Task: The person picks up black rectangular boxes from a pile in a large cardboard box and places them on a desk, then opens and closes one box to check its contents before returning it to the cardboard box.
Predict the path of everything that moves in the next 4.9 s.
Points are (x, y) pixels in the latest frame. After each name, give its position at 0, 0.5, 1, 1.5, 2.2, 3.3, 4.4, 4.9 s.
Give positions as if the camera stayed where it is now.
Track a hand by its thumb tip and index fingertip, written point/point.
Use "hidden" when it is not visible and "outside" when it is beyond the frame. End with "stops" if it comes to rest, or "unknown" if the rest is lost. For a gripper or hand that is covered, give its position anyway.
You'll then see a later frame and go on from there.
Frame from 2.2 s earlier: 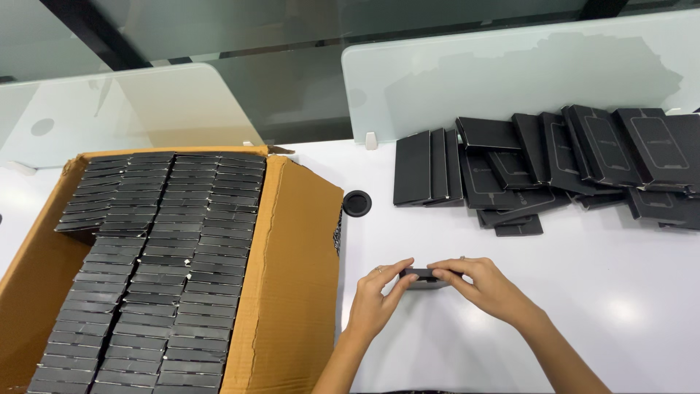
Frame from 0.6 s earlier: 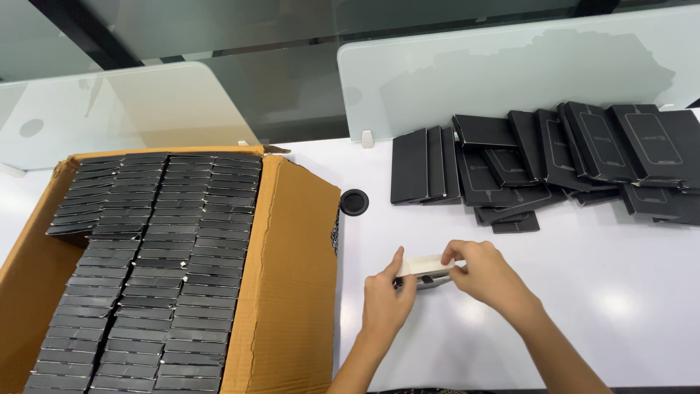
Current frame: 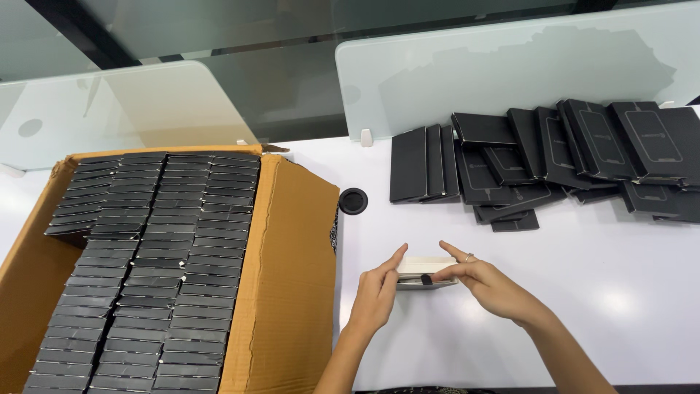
slim black box with white inner flap: (424, 276) (424, 276) (423, 275) (424, 275) (424, 276) (404, 267) outside (85, 241)
left hand: (390, 271)/(404, 245) (395, 269)/(402, 244) (391, 270)/(405, 241) (420, 274)/(407, 248) (407, 268)/(409, 260) (416, 299)/(383, 249) (47, 244)/outside (112, 232)/(56, 224)
right hand: (462, 281)/(433, 281) (459, 282)/(434, 283) (462, 276)/(433, 277) (452, 269)/(444, 252) (451, 272)/(447, 264) (433, 276)/(433, 266) (214, 283)/(210, 253) (210, 280)/(210, 255)

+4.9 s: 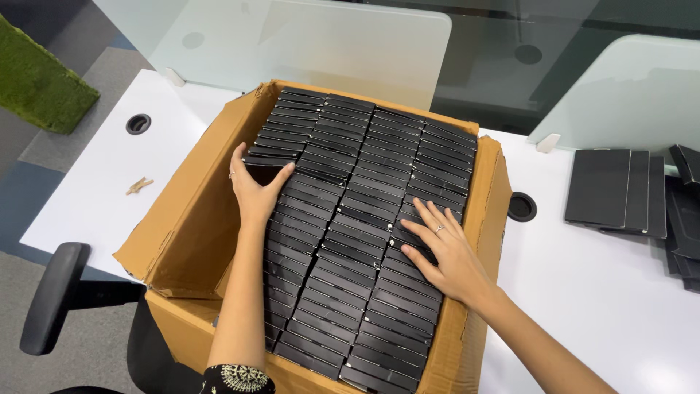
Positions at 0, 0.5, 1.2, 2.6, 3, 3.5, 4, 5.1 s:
slim black box with white inner flap: (266, 170) (261, 164) (249, 161) stops
slim black box with white inner flap: (597, 187) (597, 187) (597, 187) (545, 247) (561, 271) (561, 300) (562, 313) (577, 305)
slim black box: (635, 192) (635, 192) (635, 192) (595, 252) (603, 256) stops
slim black box: (655, 196) (655, 196) (655, 196) (629, 263) (648, 271) stops
left hand: (292, 168)/(242, 144) (277, 156)/(233, 143) (554, 147)/(530, 114) (581, 300)/(529, 252) (593, 281)/(530, 273) (567, 316)/(530, 269) (569, 323)/(572, 308) (573, 312)/(570, 283)
right hand: (404, 250)/(403, 223) (414, 253)/(412, 225) (607, 241)/(625, 254) (591, 314)/(573, 316) (579, 324)/(590, 299) (583, 317)/(581, 295) (577, 326)/(560, 305) (598, 298)/(597, 294)

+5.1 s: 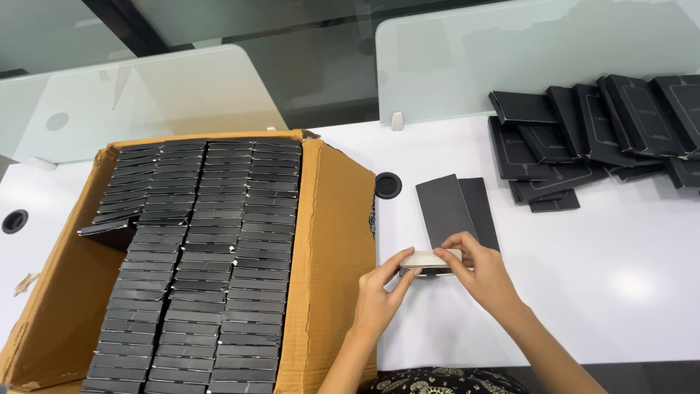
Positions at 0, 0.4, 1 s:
left hand: (417, 273)/(410, 249) (409, 269)/(407, 244) (399, 267)/(405, 241)
right hand: (439, 253)/(443, 249) (439, 269)/(439, 247) (456, 250)/(438, 236)

